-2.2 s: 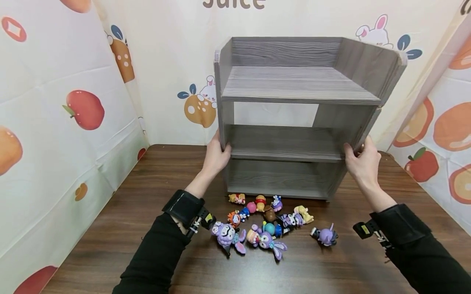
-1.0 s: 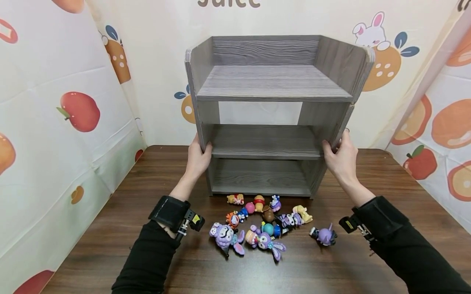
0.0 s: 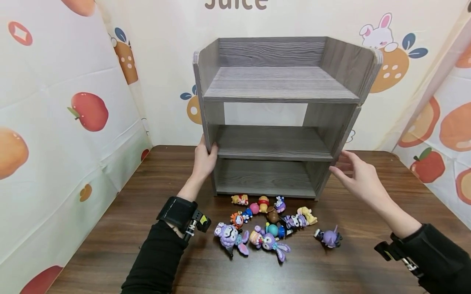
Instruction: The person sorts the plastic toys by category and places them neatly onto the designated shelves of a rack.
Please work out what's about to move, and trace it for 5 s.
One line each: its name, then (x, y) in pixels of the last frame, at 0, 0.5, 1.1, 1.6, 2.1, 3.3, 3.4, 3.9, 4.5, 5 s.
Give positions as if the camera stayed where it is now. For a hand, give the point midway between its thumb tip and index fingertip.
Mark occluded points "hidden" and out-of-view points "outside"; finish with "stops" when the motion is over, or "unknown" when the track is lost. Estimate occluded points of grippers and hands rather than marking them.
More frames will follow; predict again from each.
right hand: (337, 160) (327, 185) (300, 214) (291, 225) (291, 224) (297, 218) (298, 219) (302, 223) (299, 219) (300, 226)

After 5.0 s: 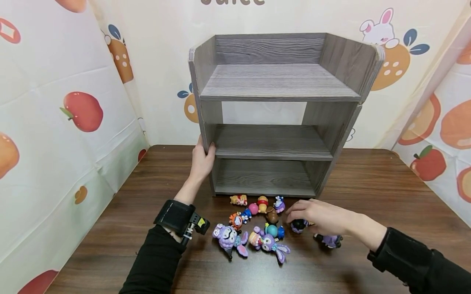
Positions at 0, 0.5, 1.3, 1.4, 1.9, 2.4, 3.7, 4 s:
black Kuromi figure with striped bow: (299, 224) (299, 223) (300, 220) (300, 220) (300, 220) (306, 206) (349, 98) (347, 76)
right hand: (300, 227) (298, 228) (295, 223) (296, 222) (298, 221) (305, 207) (351, 100) (351, 76)

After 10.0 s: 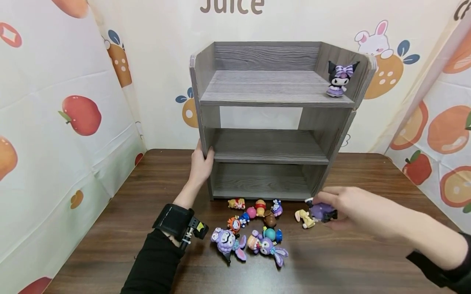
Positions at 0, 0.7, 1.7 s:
purple Kuromi figure with black bow: (322, 212) (312, 136) (301, 78)
right hand: (322, 218) (310, 144) (303, 83)

